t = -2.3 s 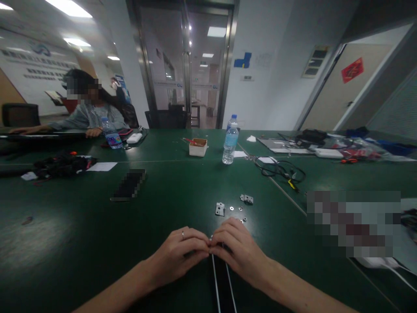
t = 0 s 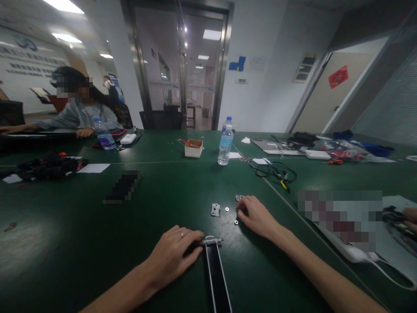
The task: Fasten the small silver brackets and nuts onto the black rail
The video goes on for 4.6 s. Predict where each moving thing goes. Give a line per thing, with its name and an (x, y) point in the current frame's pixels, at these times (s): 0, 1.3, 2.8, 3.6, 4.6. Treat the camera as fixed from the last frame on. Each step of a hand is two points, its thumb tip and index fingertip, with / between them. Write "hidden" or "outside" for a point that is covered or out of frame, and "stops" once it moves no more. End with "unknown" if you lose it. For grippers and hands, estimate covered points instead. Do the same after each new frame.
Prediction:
small silver washer: hidden (234, 210) (206, 242) hidden hidden
right hand: (240, 210)/(238, 211) (235, 212)/(235, 212) (211, 246)/(210, 249) (226, 241)/(225, 244) (223, 241)/(223, 243)

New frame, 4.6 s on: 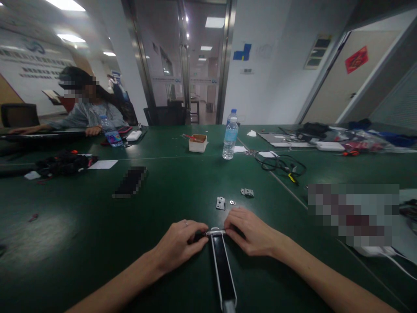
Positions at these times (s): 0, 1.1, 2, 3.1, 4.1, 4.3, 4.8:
silver metal bracket: (221, 203) (220, 202) (202, 217) (198, 234) hidden hidden hidden
silver metal bracket: (248, 192) (248, 192) (248, 192) (248, 192) (241, 196) (228, 218) (230, 231)
left hand: (205, 238)/(210, 232) (203, 239)/(207, 236) (207, 224)/(208, 223) (201, 232)/(198, 230) (200, 241)/(203, 240) (199, 242)/(201, 243) (198, 242)/(201, 243)
right hand: (229, 233)/(228, 235) (229, 216)/(223, 213) (222, 243)/(208, 216) (229, 235)/(228, 238) (247, 201)/(247, 203) (236, 227)/(235, 229) (230, 240)/(230, 236)

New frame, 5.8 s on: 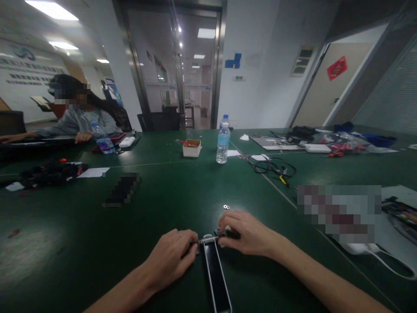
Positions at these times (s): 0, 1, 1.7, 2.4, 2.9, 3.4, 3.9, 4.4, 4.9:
small silver washer: (225, 206) (225, 206) (225, 206) (225, 206) (225, 206) (227, 210) (220, 223) (207, 244) hidden
small silver washer: (227, 208) (232, 211) (221, 234) (220, 236) hidden hidden hidden hidden hidden
left hand: (193, 247)/(198, 245) (194, 248)/(199, 245) (194, 248)/(199, 245) (194, 247)/(200, 244) (194, 248)/(200, 245) (194, 249)/(199, 244) (197, 238)/(200, 235) (205, 252)/(206, 246) (206, 257)/(208, 255)
right hand: (221, 241)/(222, 234) (233, 212)/(234, 214) (224, 233)/(221, 235) (226, 239)/(222, 238) (225, 236)/(220, 230) (229, 212)/(227, 211) (221, 226)/(216, 229) (210, 247)/(206, 249) (206, 248)/(214, 248)

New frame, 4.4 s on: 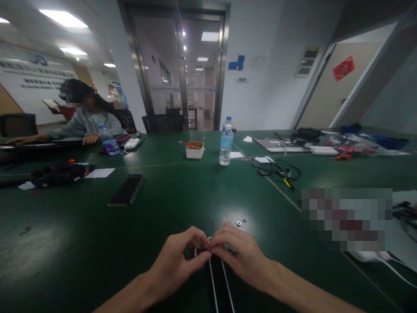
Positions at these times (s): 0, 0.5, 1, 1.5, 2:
left hand: (207, 254)/(209, 249) (209, 259)/(211, 257) (196, 245)/(199, 246) (198, 247)/(202, 247) (199, 248)/(204, 245)
right hand: (213, 250)/(209, 251) (209, 250)/(217, 250) (229, 235)/(232, 239) (230, 243)/(227, 244) (228, 243)/(226, 242)

